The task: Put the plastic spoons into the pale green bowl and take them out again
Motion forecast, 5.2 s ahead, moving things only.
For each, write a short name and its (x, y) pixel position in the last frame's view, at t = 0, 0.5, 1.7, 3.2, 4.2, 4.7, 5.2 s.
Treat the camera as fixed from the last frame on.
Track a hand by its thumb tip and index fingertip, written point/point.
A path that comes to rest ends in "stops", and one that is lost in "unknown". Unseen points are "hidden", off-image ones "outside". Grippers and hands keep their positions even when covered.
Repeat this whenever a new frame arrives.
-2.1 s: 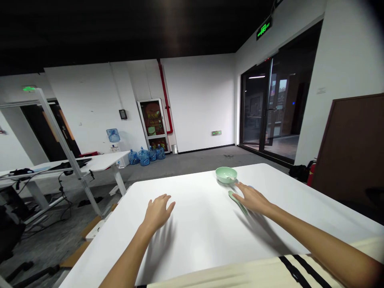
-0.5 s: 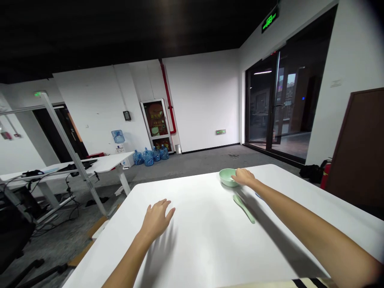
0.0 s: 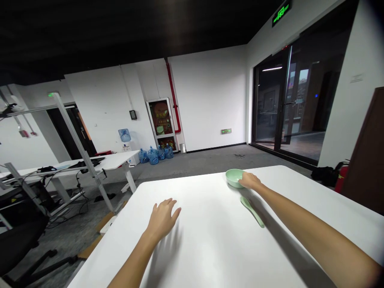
pale green plastic spoon: (252, 211) (252, 211) (252, 211) (252, 211) (238, 206) (230, 212) (231, 213)

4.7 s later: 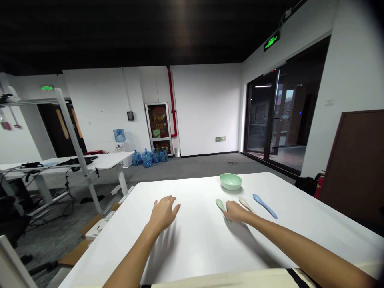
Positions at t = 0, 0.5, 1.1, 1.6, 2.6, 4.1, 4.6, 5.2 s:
beige plastic spoon: (247, 206) (247, 206) (247, 206) (247, 206) (247, 206) (244, 197) (233, 173) (228, 178)

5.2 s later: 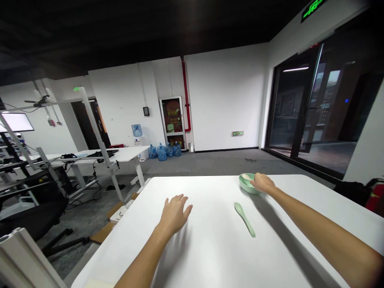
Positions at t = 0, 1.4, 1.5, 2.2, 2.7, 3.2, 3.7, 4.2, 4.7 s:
beige plastic spoon: (249, 178) (256, 187) (256, 188) (256, 188) (256, 188) (256, 188) (259, 185) (262, 182) (265, 179)
right hand: (253, 182)/(254, 183) (253, 180)/(258, 185) (257, 177)/(261, 183) (273, 205)/(273, 193) (275, 211)/(273, 198) (267, 193)/(268, 191) (254, 182)/(258, 187) (252, 185)/(254, 185) (269, 183)/(277, 192)

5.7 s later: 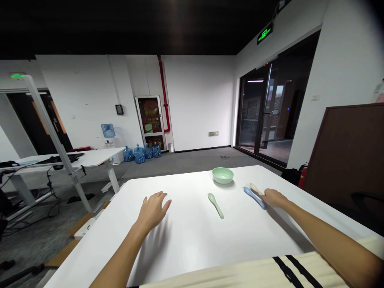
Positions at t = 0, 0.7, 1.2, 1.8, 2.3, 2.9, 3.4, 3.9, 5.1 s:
blue plastic spoon: (254, 198) (254, 198) (253, 195) (244, 195) (238, 200) stops
right hand: (262, 196)/(265, 199) (263, 200)/(266, 201) (255, 194)/(260, 198) (244, 197)/(250, 200) (239, 203)/(246, 207) (239, 203)/(246, 207) (237, 186)/(241, 188) (227, 195)/(228, 184) (228, 199)/(228, 190)

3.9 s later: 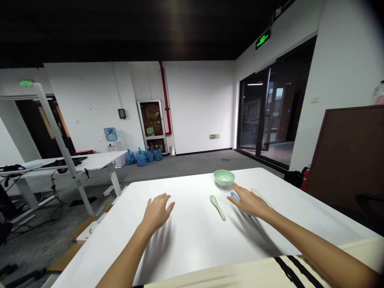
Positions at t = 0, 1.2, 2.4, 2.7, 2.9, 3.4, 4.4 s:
beige plastic spoon: (259, 197) (259, 197) (256, 190) (239, 176) (230, 174) (224, 180) (227, 181)
right hand: (229, 197)/(229, 186) (230, 201)/(229, 192) (262, 195)/(262, 196) (243, 180)/(245, 183) (234, 177)/(235, 180) (227, 180)/(229, 180) (235, 179)/(237, 175)

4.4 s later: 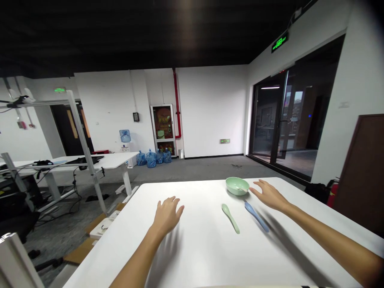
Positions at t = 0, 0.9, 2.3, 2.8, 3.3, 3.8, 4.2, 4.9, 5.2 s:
beige plastic spoon: (241, 190) (241, 190) hidden (238, 182) (238, 194) (237, 208) (238, 212) (237, 213) (235, 210)
right hand: (251, 187)/(253, 183) (253, 206)/(253, 195) (240, 186)/(243, 187) (241, 184)/(244, 188) (241, 199)/(247, 208) (242, 217)/(248, 225) (243, 221)/(247, 227) (239, 217)/(245, 222) (232, 211)/(239, 218)

